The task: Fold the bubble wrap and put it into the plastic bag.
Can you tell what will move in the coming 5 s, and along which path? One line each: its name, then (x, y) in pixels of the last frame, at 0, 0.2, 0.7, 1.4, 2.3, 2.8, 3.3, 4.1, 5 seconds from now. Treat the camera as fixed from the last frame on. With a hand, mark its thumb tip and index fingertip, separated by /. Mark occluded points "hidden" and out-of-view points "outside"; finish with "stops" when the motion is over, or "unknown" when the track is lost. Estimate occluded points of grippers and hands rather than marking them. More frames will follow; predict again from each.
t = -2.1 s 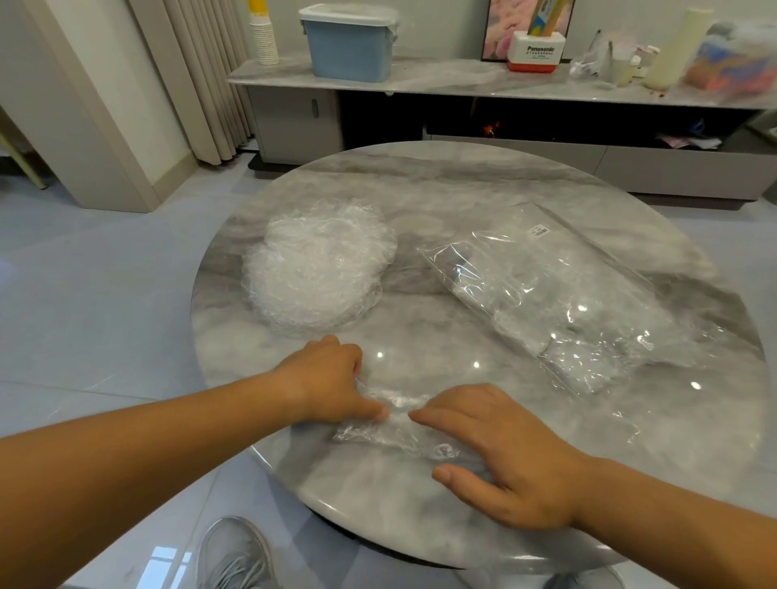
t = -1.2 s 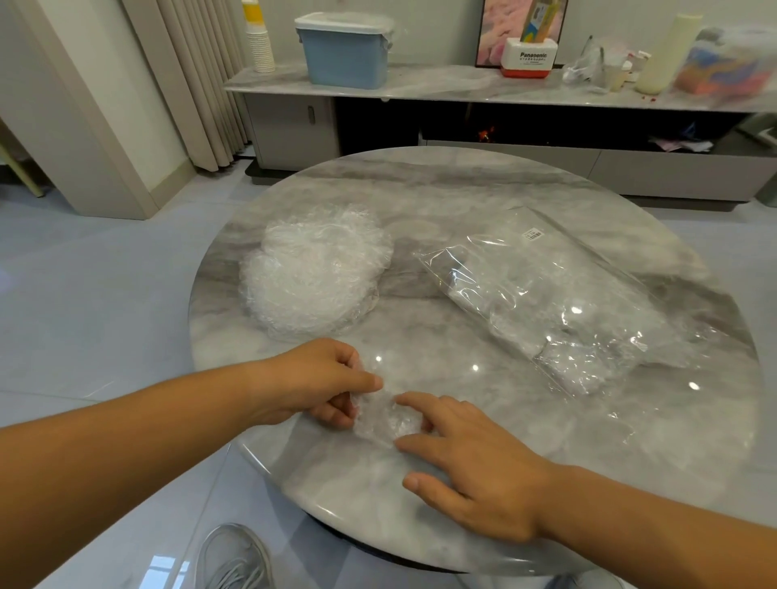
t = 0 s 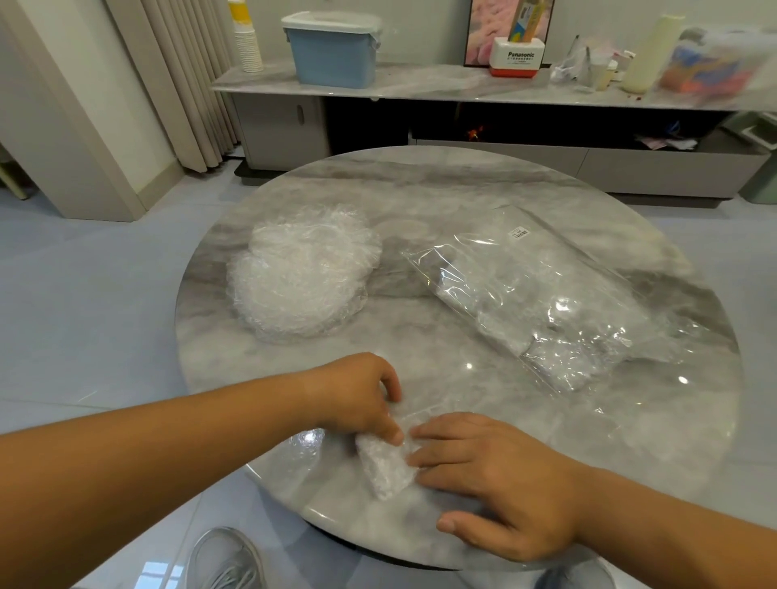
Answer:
clear crinkled plastic wrap: (391, 455) (397, 448) (420, 392) (401, 407) (528, 354) (676, 355) (631, 360) (545, 314) hidden
clear plastic bag with label: (538, 298) (538, 298) (538, 298) (538, 298) (538, 298) (544, 291) (539, 285) (512, 291) (507, 296)
left hand: (407, 439)/(402, 401) (404, 431)/(393, 417) (413, 389)/(419, 379) (405, 339)/(412, 385) (512, 340)/(502, 326) (639, 432)/(616, 379) (629, 423)/(599, 328) (619, 448)/(594, 347) (569, 444)/(572, 363)
right hand: (434, 509)/(420, 476) (438, 451)/(422, 430) (466, 345)/(430, 354) (447, 472)/(423, 420) (580, 308)/(532, 355) (745, 303)/(654, 346) (685, 310)/(599, 354) (615, 283)/(530, 321) (612, 299)/(596, 330)

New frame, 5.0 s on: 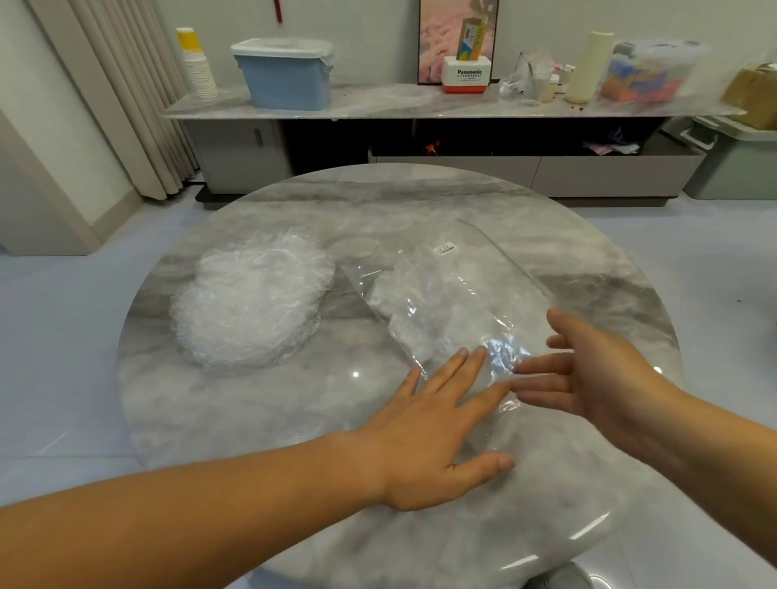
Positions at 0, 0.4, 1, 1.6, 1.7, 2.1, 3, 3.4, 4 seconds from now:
clear crinkled plastic wrap: hidden hidden hidden hidden hidden (314, 361) (351, 408) (372, 450) (369, 461)
clear plastic bag with label: (455, 310) (467, 306) (485, 302) stops
left hand: (508, 459)/(510, 375) (366, 330)/(359, 301) (280, 319)/(265, 324) (297, 314)/(288, 283) (300, 316)/(290, 280) (324, 478)/(332, 407) (325, 451)/(331, 403) (361, 489)/(362, 477) (329, 447)/(320, 452)
right hand: (542, 310)/(534, 340) (405, 336)/(410, 363) (365, 368)/(367, 353) (385, 377)/(383, 360) (384, 368)/(380, 351) (367, 444)/(349, 415) (398, 485)/(402, 488) (409, 500)/(400, 479) (400, 446)/(407, 463)

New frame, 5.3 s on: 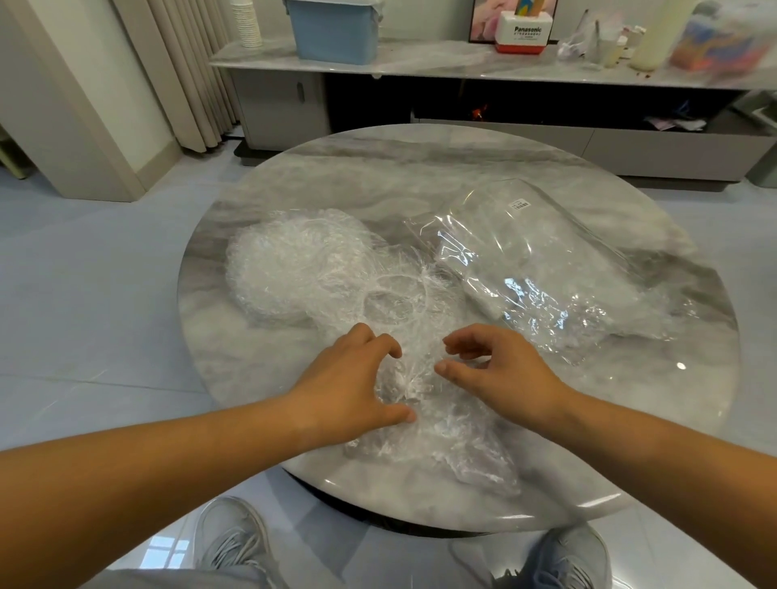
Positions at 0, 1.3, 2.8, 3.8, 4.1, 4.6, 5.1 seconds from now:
clear crinkled plastic wrap: (431, 425) (392, 467) (422, 422) (420, 450) (426, 433) (445, 377) (445, 390)
left hand: (421, 410)/(405, 346) (415, 426)/(394, 400) (418, 388)/(421, 401) (427, 429)/(416, 400) (421, 411)/(411, 401) (429, 369)/(415, 359) (435, 385)/(442, 363)
right hand: (433, 365)/(441, 344) (417, 526)/(429, 487) (455, 457)/(428, 438) (463, 484)/(446, 464) (450, 403)/(452, 370) (481, 331)/(481, 319) (487, 338)/(445, 349)

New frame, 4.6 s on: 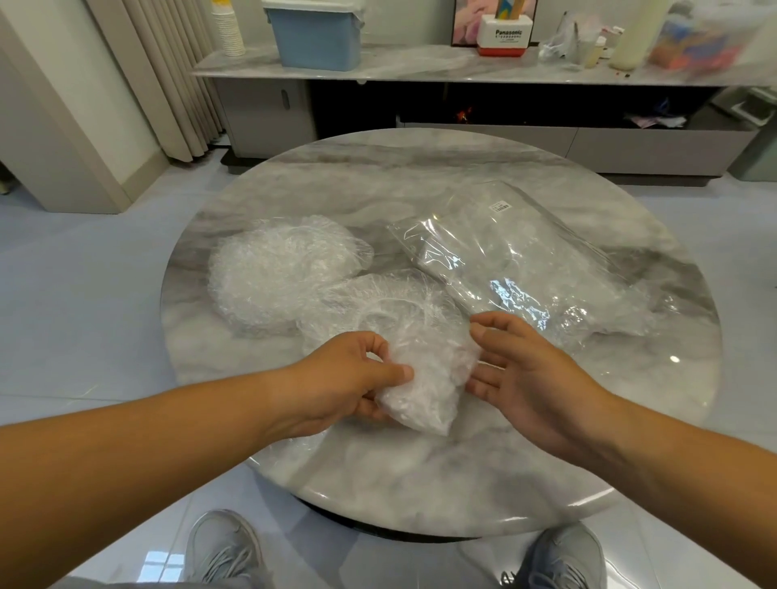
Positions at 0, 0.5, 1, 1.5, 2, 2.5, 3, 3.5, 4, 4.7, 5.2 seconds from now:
clear crinkled plastic wrap: (427, 383) (427, 395) (396, 412) (415, 377) (481, 339) (662, 330) (630, 320) (584, 330) hidden hidden hidden
clear plastic bag with label: (522, 265) (522, 265) (522, 265) (522, 265) (522, 265) (530, 266) (530, 259) (522, 256) (502, 265) (480, 266) (493, 268)
left hand: (412, 375)/(398, 365) (418, 391)/(425, 368) (411, 358)/(417, 386) (410, 379)/(409, 339) (472, 321)/(459, 300) (614, 402)/(596, 356) (587, 397)/(567, 311) (569, 388)/(539, 296) (585, 398)/(556, 311) (565, 394)/(550, 314) (564, 395)/(553, 317)
right hand: (460, 335)/(462, 323) (465, 343)/(426, 354) (435, 480)/(407, 421) (445, 335)/(417, 372) (533, 287)/(489, 341) (737, 272)/(658, 336) (690, 285)/(612, 322) (640, 285)/(573, 334) (690, 245)/(583, 264) (620, 219)/(554, 242) (655, 226)/(563, 251)

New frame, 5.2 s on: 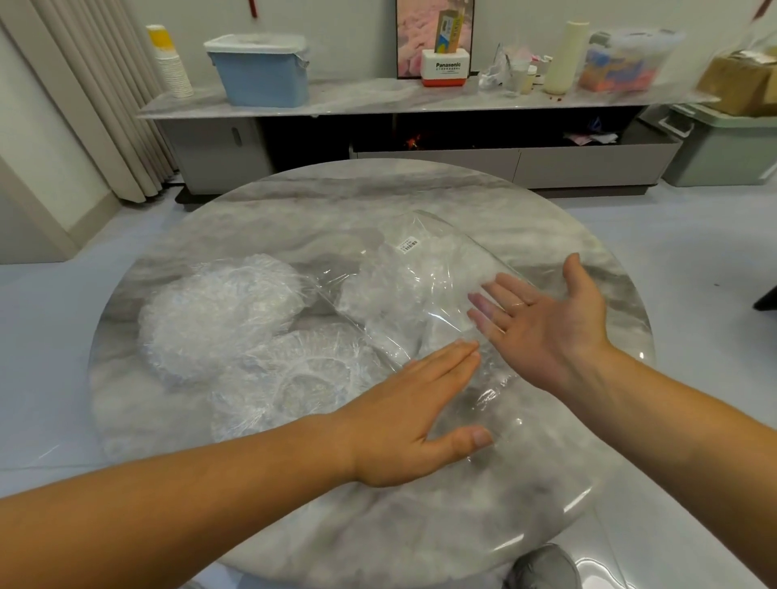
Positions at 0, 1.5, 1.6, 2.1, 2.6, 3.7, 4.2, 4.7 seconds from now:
clear crinkled plastic wrap: (301, 380) (300, 408) (299, 407) (290, 400) (335, 417) (370, 448) (355, 449) (350, 451)
clear crinkled plastic wrap: hidden hidden hidden hidden (247, 388) (255, 374) stops
clear plastic bag with label: (425, 300) (447, 291) stops
left hand: (486, 431)/(479, 348) (272, 476)/(278, 415) (273, 472)/(282, 403) (278, 456)/(289, 375) (321, 504)/(302, 363) (337, 564)/(354, 478) (358, 456)/(349, 463) (350, 440)/(319, 422)
right hand: (566, 251)/(490, 279) (385, 407)/(386, 354) (387, 402)/(389, 347) (319, 459)/(315, 427) (415, 405)/(392, 417) (411, 461)/(420, 474) (395, 459)/(388, 455) (386, 491)/(378, 479)

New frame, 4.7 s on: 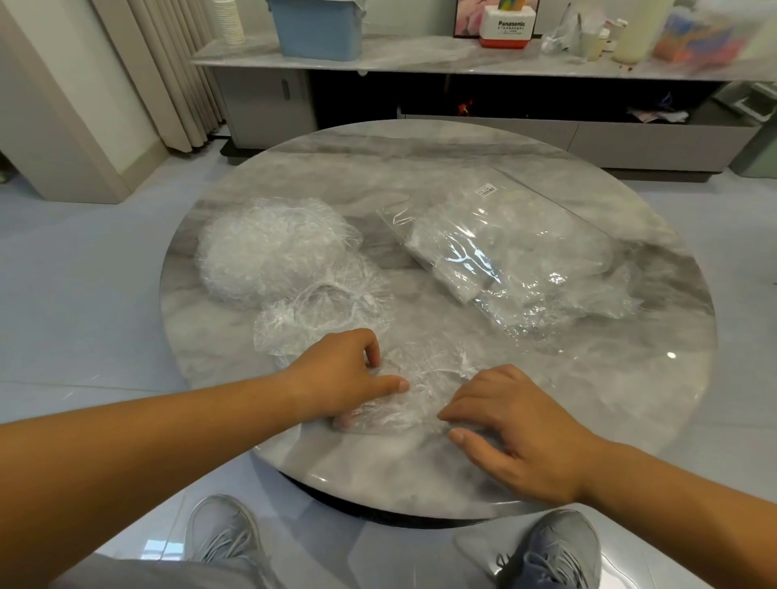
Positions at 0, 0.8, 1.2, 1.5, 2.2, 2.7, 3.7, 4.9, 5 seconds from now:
clear crinkled plastic wrap: (415, 389) (417, 397) (424, 402) (411, 406) (391, 422) (388, 405) (420, 406) (431, 390) (430, 393)
left hand: (409, 382)/(377, 364) (415, 392)/(394, 357) (404, 395)/(385, 369) (398, 393)/(401, 356) (391, 406)/(359, 397) (401, 384)/(378, 376) (406, 395)/(431, 373) (428, 396)/(419, 386) (427, 399)/(423, 387)
right hand: (448, 428)/(436, 420) (445, 386)/(435, 369) (447, 346)/(436, 363) (448, 398)/(430, 392) (443, 470)/(430, 447) (428, 453)/(415, 429) (445, 461)/(435, 437) (477, 331)/(436, 344) (475, 332)/(441, 340)

